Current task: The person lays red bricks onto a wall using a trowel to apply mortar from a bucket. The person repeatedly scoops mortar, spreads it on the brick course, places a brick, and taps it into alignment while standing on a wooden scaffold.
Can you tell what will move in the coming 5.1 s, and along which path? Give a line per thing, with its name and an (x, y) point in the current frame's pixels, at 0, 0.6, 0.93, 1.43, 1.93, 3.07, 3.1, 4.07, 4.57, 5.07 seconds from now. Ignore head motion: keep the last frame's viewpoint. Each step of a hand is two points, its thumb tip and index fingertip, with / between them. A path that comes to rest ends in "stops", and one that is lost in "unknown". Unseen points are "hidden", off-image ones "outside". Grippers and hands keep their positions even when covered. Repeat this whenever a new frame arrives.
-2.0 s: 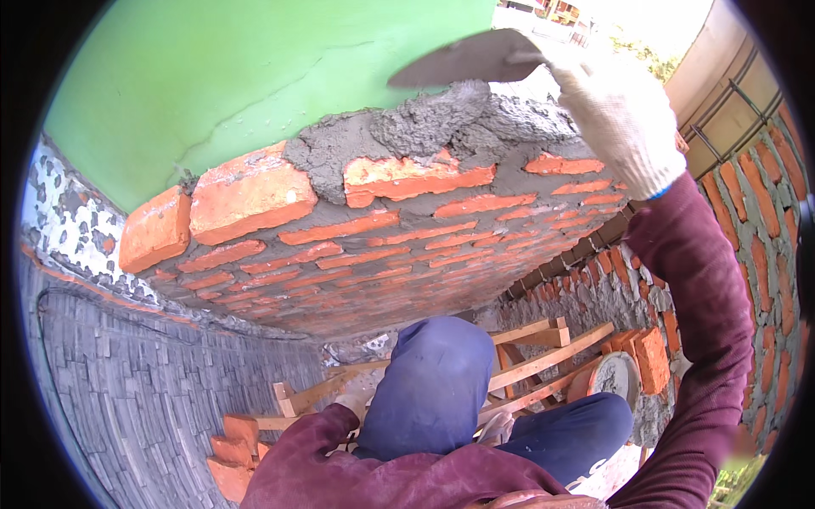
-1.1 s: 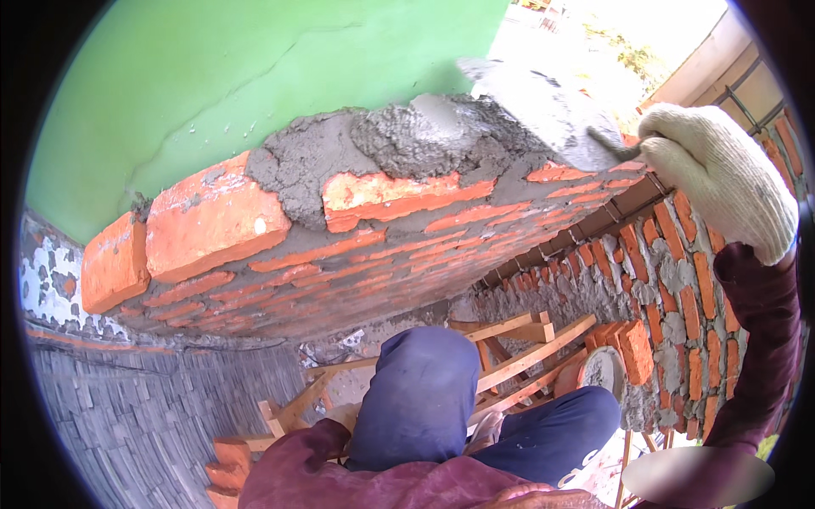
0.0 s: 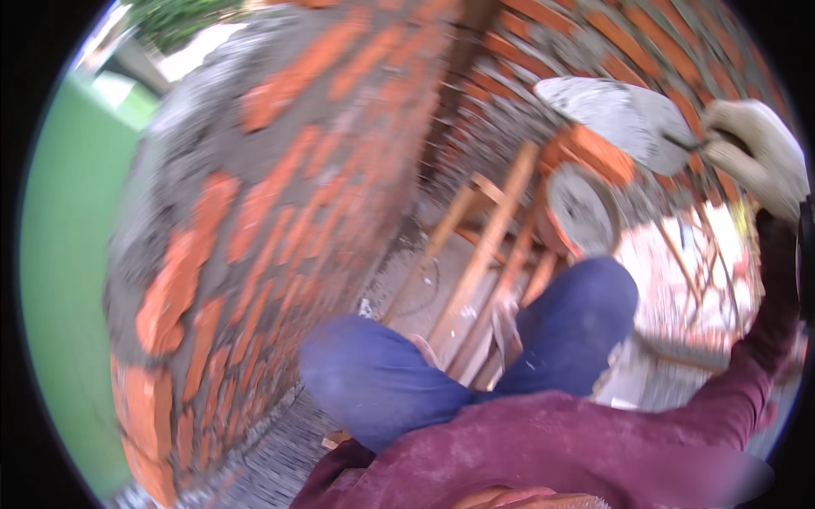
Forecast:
steel trowel with wooden handle: (630, 125) (579, 247) (579, 247) (579, 247) (579, 247) (572, 224) (570, 223) (578, 233) (598, 204) (634, 209)
red clay brick: (599, 153) (599, 153) (581, 146) (581, 151) (597, 133) (170, 80) (166, 78) (170, 100) (162, 103) (150, 84)
left hand: (372, 383)/(364, 376) (286, 319)/(285, 312) (274, 282)/(276, 272) (265, 296)/(270, 290) (389, 171)/(379, 128) (162, 130)/(159, 20) (162, 126)/(158, 22) (186, 124)/(149, 56) (129, 220)/(93, 122) (192, 255)/(122, 181)
right hand: (697, 131)/(698, 124) (588, 189)/(589, 173) (575, 171)/(585, 135) (591, 156)/(589, 164) (598, 130)/(623, 107) (583, 248)/(577, 222) (581, 247)/(576, 221) (613, 249)/(607, 241) (634, 235)/(626, 223) (675, 264)/(671, 242)

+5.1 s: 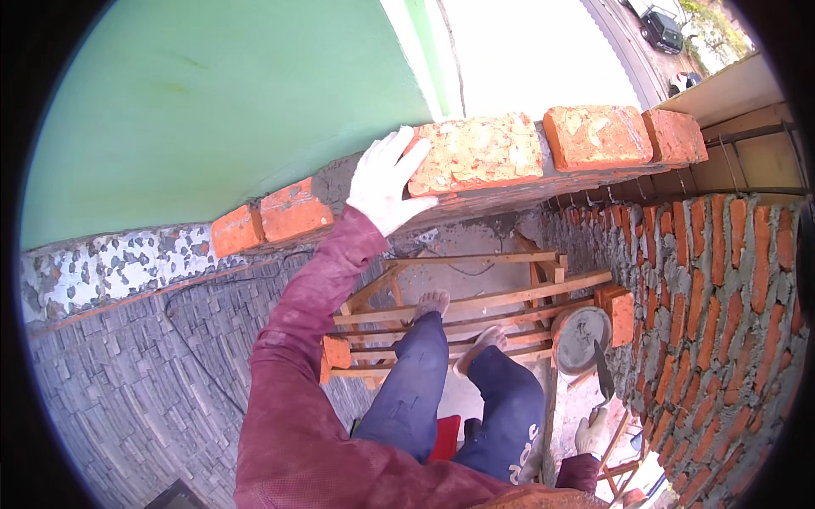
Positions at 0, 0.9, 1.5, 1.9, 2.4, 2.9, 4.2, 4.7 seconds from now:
steel trowel with wooden handle: (604, 375) (475, 138) (469, 145) (537, 140) (495, 144) hidden (607, 91) (510, 205)
left hand: (426, 204)/(421, 144) (422, 213)/(430, 178) (421, 208)/(428, 173) (447, 205)/(461, 168) (442, 200)/(461, 169) (449, 200)/(463, 167) (427, 179)/(367, 154) (433, 187)/(446, 149)
right hand: (586, 423)/(598, 413) (517, 197)/(519, 155) (506, 203)/(515, 180) (525, 241)/(554, 209) (489, 207)/(508, 196) (596, 10)/(587, 50) (508, 112)/(505, 137) (547, 245)/(544, 233)

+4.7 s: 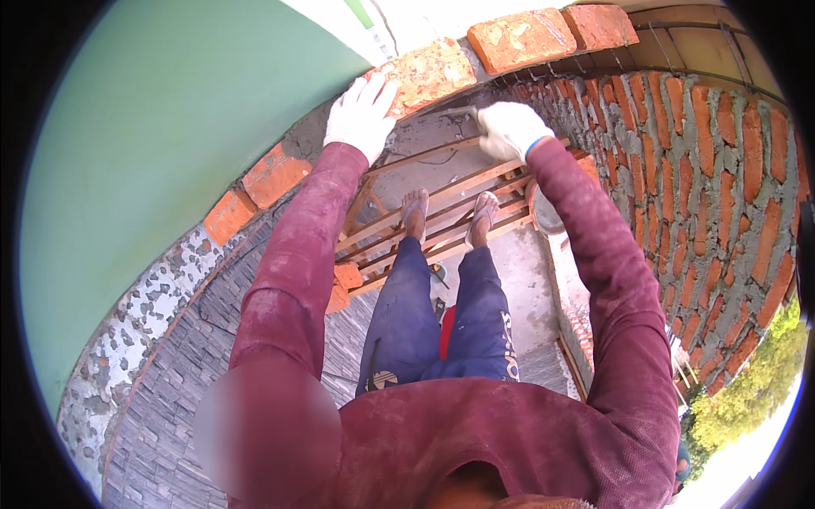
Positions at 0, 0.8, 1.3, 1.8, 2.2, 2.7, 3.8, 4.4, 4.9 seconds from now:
steel trowel with wooden handle: (458, 112) (578, 228) (559, 218) (545, 214) (554, 218) (544, 196) (365, 151) (383, 138) (373, 145)
left hand: (388, 116)/(390, 82) (443, 304)/(435, 279) (432, 321)/(421, 300) (417, 318)/(411, 299) (411, 312)/(407, 293) (437, 302)/(427, 286) (430, 303)/(422, 288) (424, 313)/(418, 298) (429, 319)/(423, 304)
right hand: (498, 138)/(494, 128) (583, 255)/(586, 250) (552, 246)/(552, 242) (533, 236)/(534, 234) (540, 250)/(542, 247) (565, 254)/(564, 241) (396, 196)/(403, 184) (421, 173)/(421, 157) (406, 189)/(407, 180)

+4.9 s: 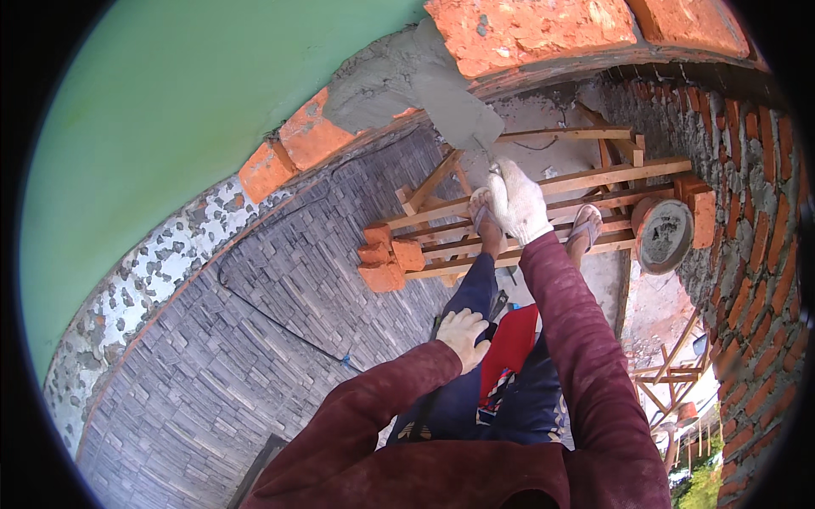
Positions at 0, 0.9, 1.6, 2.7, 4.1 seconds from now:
steel trowel with wooden handle: (461, 112) (656, 243) (646, 240) (357, 96) (348, 133)
left hand: (486, 344)/(484, 322) (475, 340)/(475, 320) (466, 330)/(469, 309) (524, 329)/(517, 309) (506, 331)/(503, 313)
right hand: (496, 179)/(500, 167) (648, 266)/(649, 262) (621, 268)/(624, 262) (418, 139)/(394, 112) (392, 180)/(414, 165)

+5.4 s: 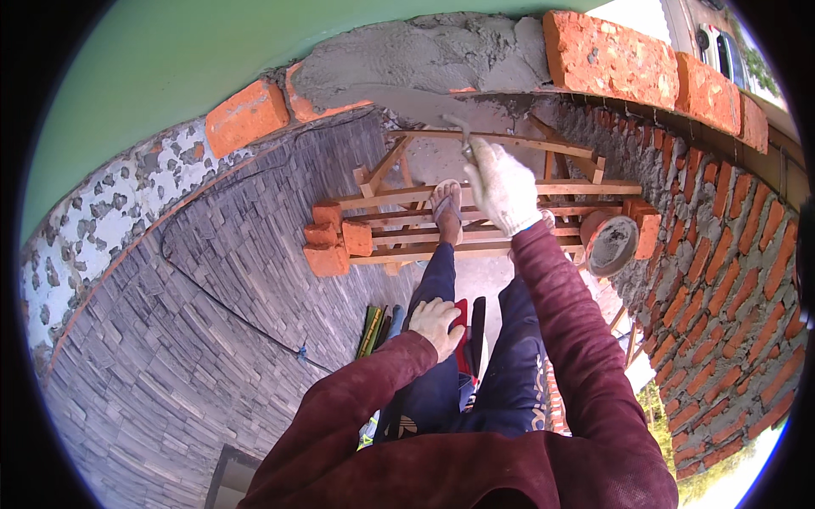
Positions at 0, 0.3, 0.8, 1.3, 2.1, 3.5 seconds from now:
steel trowel with wooden handle: (420, 107) (517, 110) (625, 273) (602, 252) (603, 256) (344, 68)
left hand: (462, 329)/(457, 311) (454, 329)/(451, 311) (443, 325)/(443, 307) (443, 326)/(446, 308) (443, 321)/(445, 302) (498, 303)/(490, 288)
right hand: (470, 168)/(475, 144) (548, 170)/(553, 153) (615, 305)/(620, 301) (582, 273)/(579, 270) (581, 287)/(583, 283) (414, 111)/(411, 76)

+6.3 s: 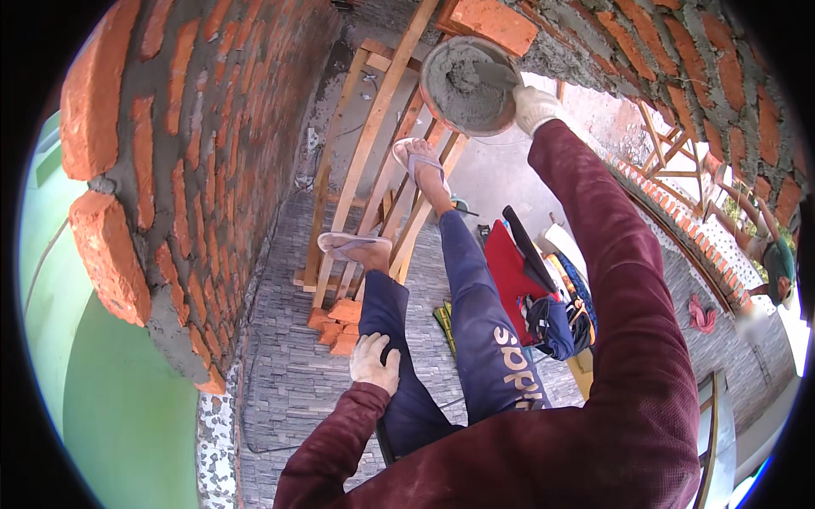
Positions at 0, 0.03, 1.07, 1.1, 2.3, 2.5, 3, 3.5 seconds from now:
steel trowel with wooden handle: (497, 76) (490, 80) (263, 265) (239, 291) (176, 321) (185, 329) (204, 365) (181, 335)
left hand: (396, 352)/(386, 337) (396, 350)/(386, 335) (412, 334)/(402, 320) (413, 334)/(403, 320) (389, 338)/(382, 326) (388, 341)/(382, 328) (400, 339)/(393, 329) (384, 344)/(377, 333)
right hand: (522, 106)/(521, 102) (514, 106)/(512, 102) (356, 295)/(335, 270) (315, 315)/(293, 293) (218, 352)/(207, 327) (224, 363)/(228, 338) (245, 382)/(225, 363) (241, 361)/(213, 349)

